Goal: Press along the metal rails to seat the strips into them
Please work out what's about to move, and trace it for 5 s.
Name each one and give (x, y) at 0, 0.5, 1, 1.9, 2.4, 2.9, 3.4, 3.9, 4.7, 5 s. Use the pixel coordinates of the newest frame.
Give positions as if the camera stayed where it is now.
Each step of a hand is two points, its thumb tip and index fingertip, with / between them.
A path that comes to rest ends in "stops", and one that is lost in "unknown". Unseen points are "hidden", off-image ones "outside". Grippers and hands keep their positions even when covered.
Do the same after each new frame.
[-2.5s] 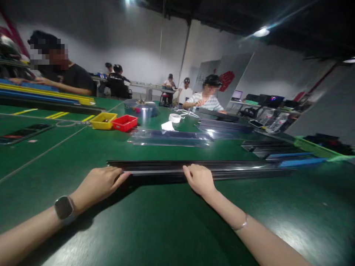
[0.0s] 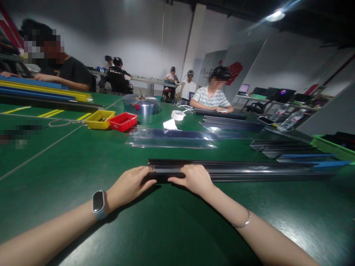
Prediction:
left hand: (153, 181)/(156, 172) (155, 180)/(154, 173) (163, 174)/(155, 176) stops
right hand: (171, 179)/(184, 177) (172, 180)/(177, 174) (160, 181)/(165, 175) (164, 178)/(166, 176) (164, 176)/(165, 175) (164, 176)/(165, 174) (164, 176)/(165, 175) (164, 176)/(164, 175) stops

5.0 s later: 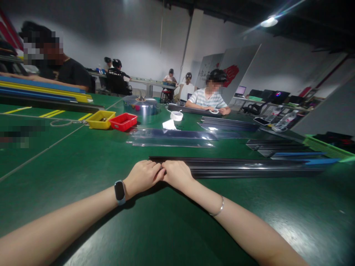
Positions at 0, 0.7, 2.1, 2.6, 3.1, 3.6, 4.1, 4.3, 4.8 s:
long black metal rail: (231, 168) (232, 168) (242, 171) (240, 171) (238, 171) (234, 168) stops
left hand: (163, 172)/(158, 172) (162, 170)/(156, 173) (162, 163)/(158, 167) (162, 162)/(157, 167) (161, 162)/(160, 166) (159, 162)/(154, 166) stops
right hand: (162, 172)/(165, 172) (160, 175)/(171, 172) (160, 170)/(166, 167) (160, 170)/(167, 167) (160, 170)/(165, 165) (153, 173)/(162, 167) stops

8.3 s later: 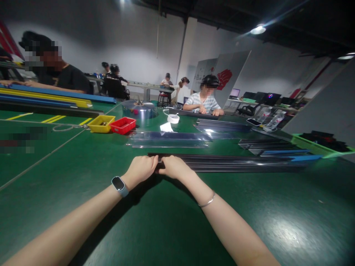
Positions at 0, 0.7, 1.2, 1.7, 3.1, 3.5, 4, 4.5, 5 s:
left hand: (157, 161)/(154, 162) (157, 161)/(154, 162) (157, 159)/(154, 163) (157, 162)/(154, 163) (156, 163)/(154, 163) (157, 161)/(153, 165) (157, 161)/(154, 163) (152, 161)/(147, 165) (161, 172)/(153, 172)
right hand: (157, 171)/(163, 165) (157, 170)/(162, 163) (157, 170)/(162, 164) (157, 171)/(162, 164) (155, 170)/(161, 165) (156, 169)/(160, 164) (159, 173)/(162, 166) (156, 175)/(164, 167) (158, 177)/(168, 173)

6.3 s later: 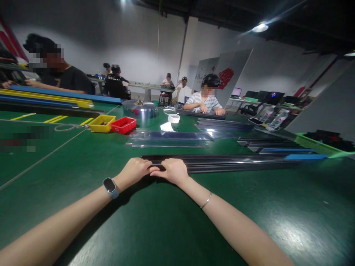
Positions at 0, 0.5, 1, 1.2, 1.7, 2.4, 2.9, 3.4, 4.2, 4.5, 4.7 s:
long black metal rail: (219, 163) (215, 163) (213, 162) (211, 161) stops
left hand: (156, 169)/(148, 170) (152, 166)/(145, 165) (156, 169)/(146, 169) (157, 168)/(148, 167) (157, 167)/(148, 169) (155, 162)/(147, 167) stops
right hand: (153, 175)/(165, 170) (151, 172)/(162, 167) (152, 173)/(158, 167) (151, 172)/(157, 169) (154, 172)/(158, 165) (153, 173)/(160, 164) (147, 172)/(156, 166) (148, 172)/(156, 165) (149, 171)/(160, 164) (149, 171)/(159, 164) (149, 171)/(157, 163)

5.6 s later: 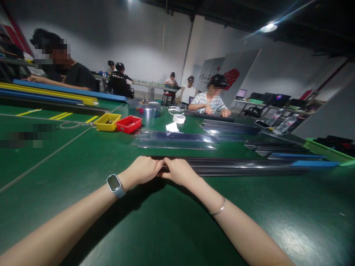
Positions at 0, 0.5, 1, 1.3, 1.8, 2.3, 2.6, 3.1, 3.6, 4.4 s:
right hand: (159, 173)/(166, 165) (158, 173)/(166, 166) (159, 172)/(165, 167) (157, 173)/(164, 167) (164, 177)/(171, 169) (162, 176)/(171, 169) (162, 175)/(172, 171) (163, 174)/(170, 169) (164, 174)/(170, 169) (165, 175)/(176, 169)

